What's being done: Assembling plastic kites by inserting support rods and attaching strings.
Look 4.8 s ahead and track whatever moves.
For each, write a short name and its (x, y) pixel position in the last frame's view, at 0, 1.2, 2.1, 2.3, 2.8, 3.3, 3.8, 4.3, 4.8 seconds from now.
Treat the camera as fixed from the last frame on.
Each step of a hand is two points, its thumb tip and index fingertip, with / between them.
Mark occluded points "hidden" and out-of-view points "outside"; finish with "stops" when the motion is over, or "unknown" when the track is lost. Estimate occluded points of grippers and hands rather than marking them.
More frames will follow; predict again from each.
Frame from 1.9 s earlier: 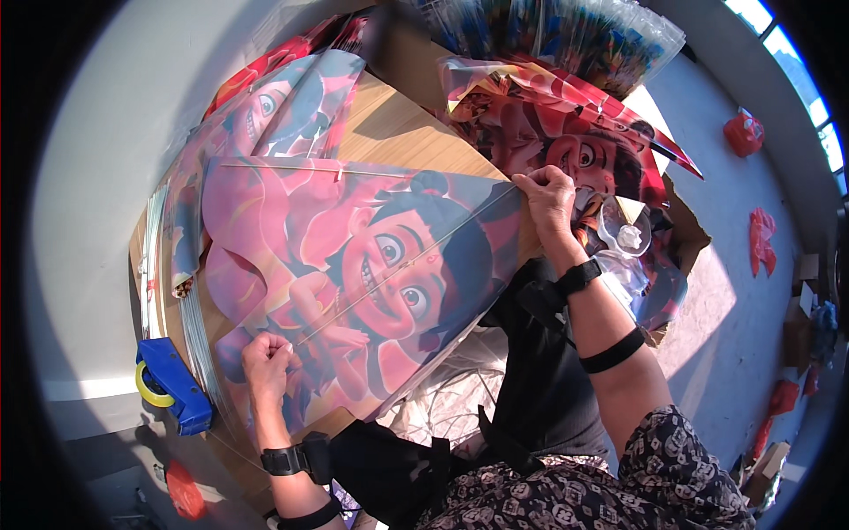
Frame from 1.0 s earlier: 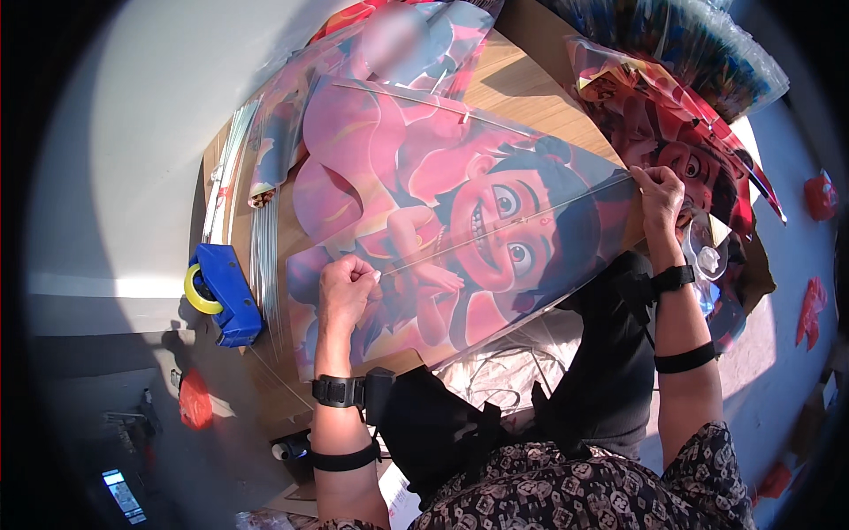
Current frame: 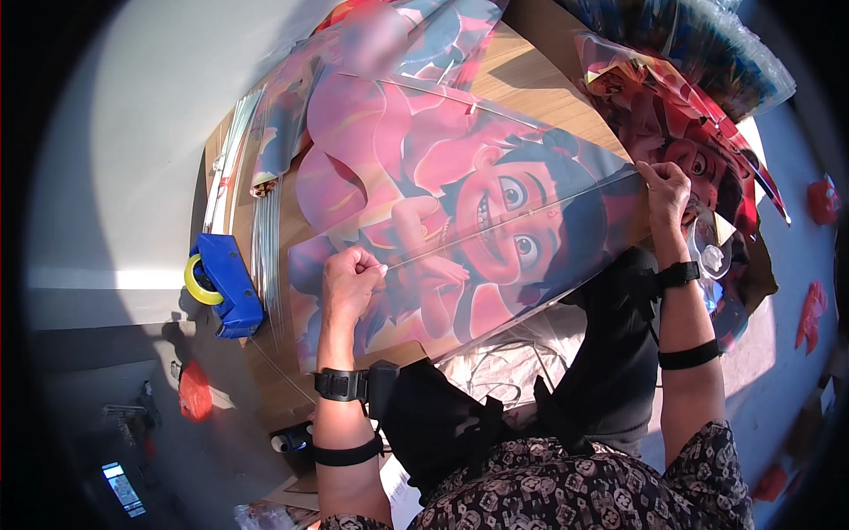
red cartoon-printed plastic kite: (462, 223) (460, 226) (450, 215) (453, 212) (470, 199) (473, 198) (517, 220) (532, 257) (629, 318)
left hand: (381, 270)/(378, 268) (382, 269)/(376, 270) (525, 271)/(489, 218) (578, 253)/(551, 196) (624, 240)/(604, 175) (635, 238)/(623, 168) (646, 206)/(653, 164) (656, 184)/(655, 182) (679, 209)/(675, 211)
right hand: (639, 164)/(647, 171) (640, 162)/(648, 171) (634, 164)/(642, 174) (629, 164)/(636, 174) (634, 160)/(635, 171) (633, 156)/(633, 167) (669, 168)/(659, 177) (714, 200)/(712, 176) (715, 227)/(703, 192)

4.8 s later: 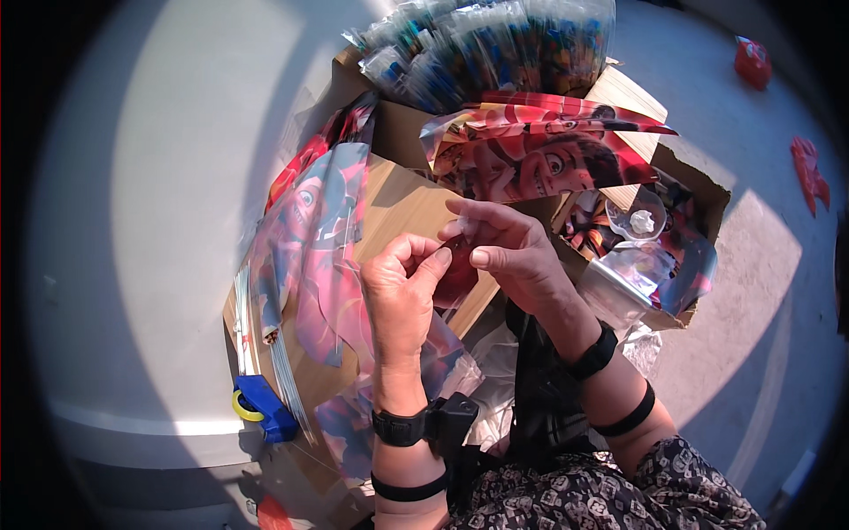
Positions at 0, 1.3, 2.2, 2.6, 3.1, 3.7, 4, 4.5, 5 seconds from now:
red cartoon-printed plastic kite: (431, 338) (436, 340) (377, 344) (377, 335) (428, 333) (455, 299) (455, 301) (462, 301) (467, 306)
left hand: (445, 248)/(442, 252) (450, 248)/(452, 254) (440, 235)/(439, 240) (442, 374)/(414, 340) (373, 414)/(385, 400) (440, 359)/(426, 324) (420, 351)/(422, 346) (409, 348)/(408, 346) (378, 372)/(357, 337)
right hand: (472, 241)/(458, 223) (461, 257)/(470, 253) (442, 384)/(443, 370) (465, 287)/(451, 294) (564, 305)/(564, 263) (602, 256)/(581, 251) (569, 259)/(615, 212) (565, 264)/(634, 208) (519, 300)/(520, 296)

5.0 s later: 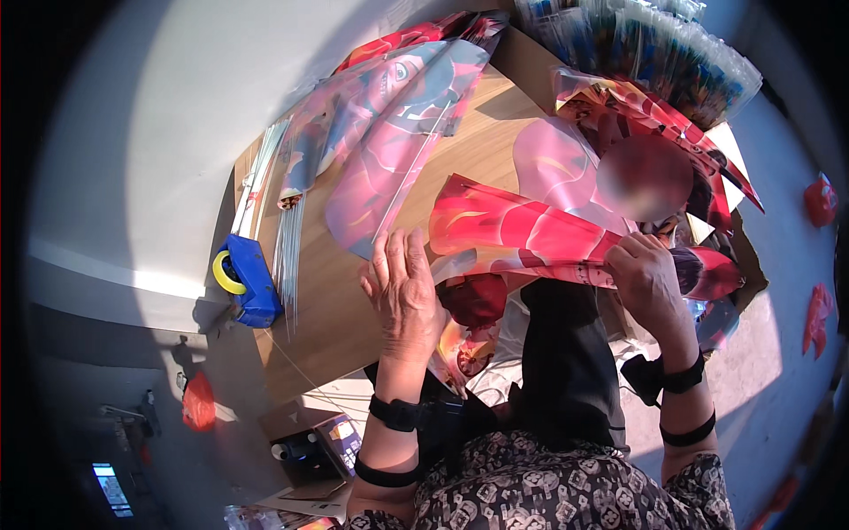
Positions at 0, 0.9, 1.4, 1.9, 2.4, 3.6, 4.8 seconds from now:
red cartoon-printed plastic kite: (557, 252) (500, 308) (501, 263) (512, 190) (663, 18) (603, 102) (623, 104)
red cartoon-printed plastic kite: (385, 126) (385, 126) (385, 126) (385, 126) (385, 126) (388, 120) (390, 151)
left hand: (420, 284)/(420, 234) (396, 300)/(388, 304) (367, 337)/(370, 347) (336, 342)/(337, 350) (444, 320)/(438, 321) (405, 207)/(391, 198) (393, 301)/(391, 299)
right hand: (612, 269)/(616, 267) (655, 326)/(640, 302) (650, 203)/(658, 193) (670, 107)/(668, 93) (761, 56)/(764, 54) (669, 151)/(669, 113) (547, 245)/(545, 215)

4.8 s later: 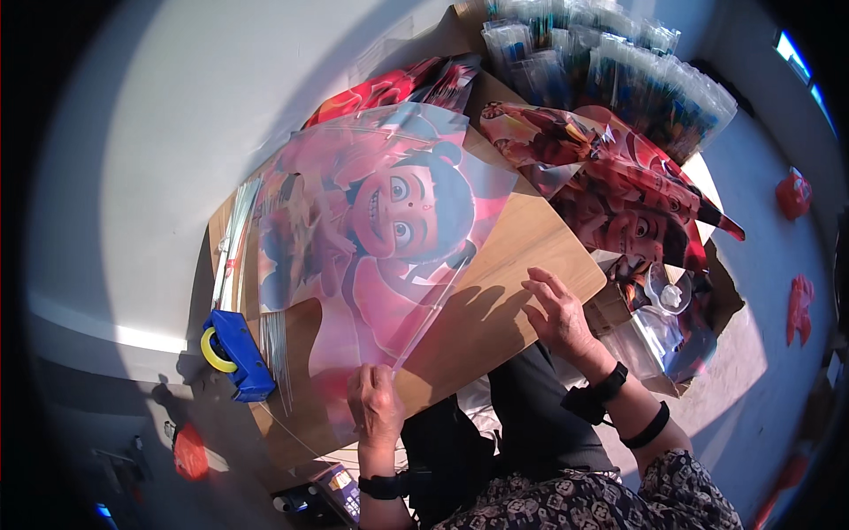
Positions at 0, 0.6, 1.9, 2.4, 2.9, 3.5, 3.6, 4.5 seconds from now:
red cartoon-printed plastic kite: (371, 225) (392, 255) (408, 261) (417, 292) (419, 289) (409, 288) (405, 289) (420, 301)
left hand: (388, 378)/(387, 377) (442, 382)/(435, 363) (442, 308)/(425, 270) (455, 337)/(441, 296) (420, 313)/(408, 278) (372, 300)/(366, 280) (365, 294)/(358, 278) (440, 356)/(421, 322)
right hand: (530, 314)/(527, 286) (497, 341)/(492, 306) (488, 384)/(481, 379) (488, 369)/(480, 349) unknown

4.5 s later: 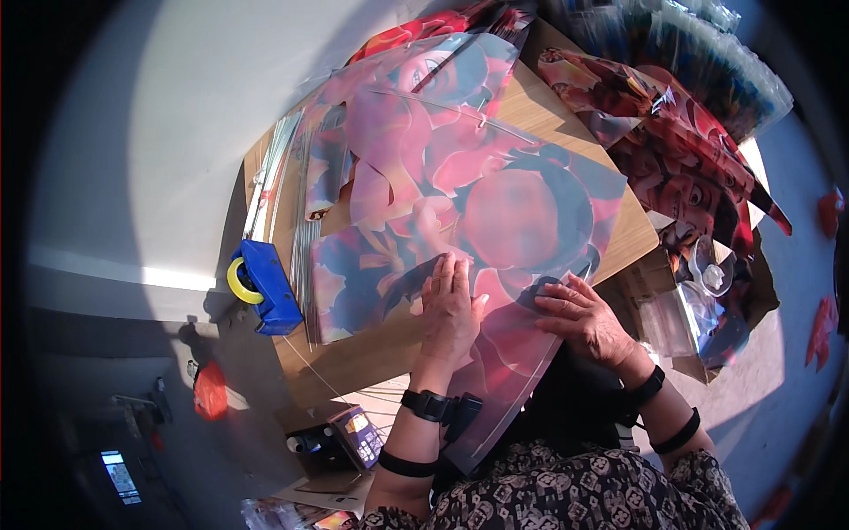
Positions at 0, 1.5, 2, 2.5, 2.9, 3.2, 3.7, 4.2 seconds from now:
left hand: (479, 299)/(463, 260) (428, 277)/(392, 254) (337, 307)/(331, 306) (311, 278)/(304, 280) (310, 254)/(308, 254) (298, 247)/(295, 244) (300, 248)/(298, 245) (313, 256)/(315, 258)
right hand: (559, 334)/(544, 325) (584, 222)/(593, 184) (584, 222)/(591, 183) unknown

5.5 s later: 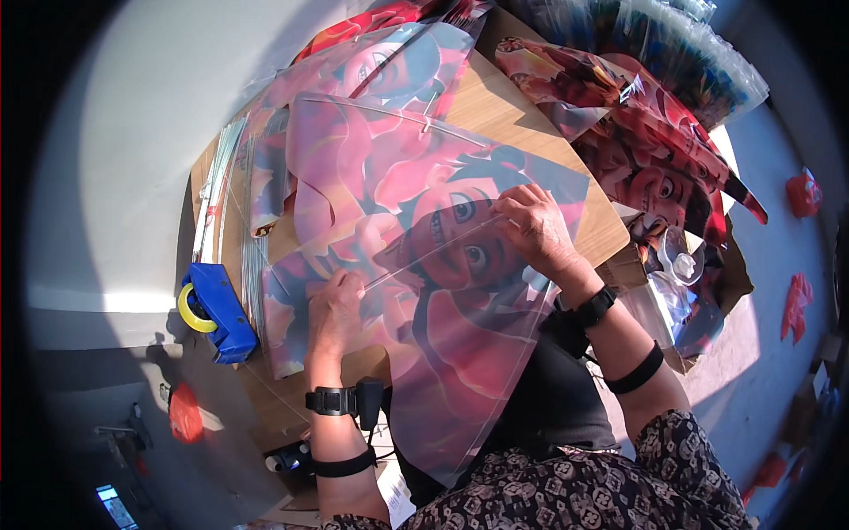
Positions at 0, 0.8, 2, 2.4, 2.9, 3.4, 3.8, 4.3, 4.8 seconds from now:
thin white support rod: (424, 256) (433, 250) (446, 244) (440, 247) (431, 247) stops
left hand: (357, 293)/(358, 289) (378, 281)/(375, 275) (390, 271)/(390, 259) (396, 267)/(393, 256) (389, 301)/(385, 273) (428, 299)/(405, 257) (426, 300)/(404, 258) (420, 299)/(400, 258) (403, 268)/(400, 252)
right hand: (504, 226)/(500, 212) (482, 229)/(484, 223) (481, 238)/(487, 231) (486, 235)/(490, 228) (487, 230)/(488, 225) (488, 223)/(487, 218) (483, 228)/(483, 220) (486, 230)/(486, 219) (491, 223)/(493, 217)

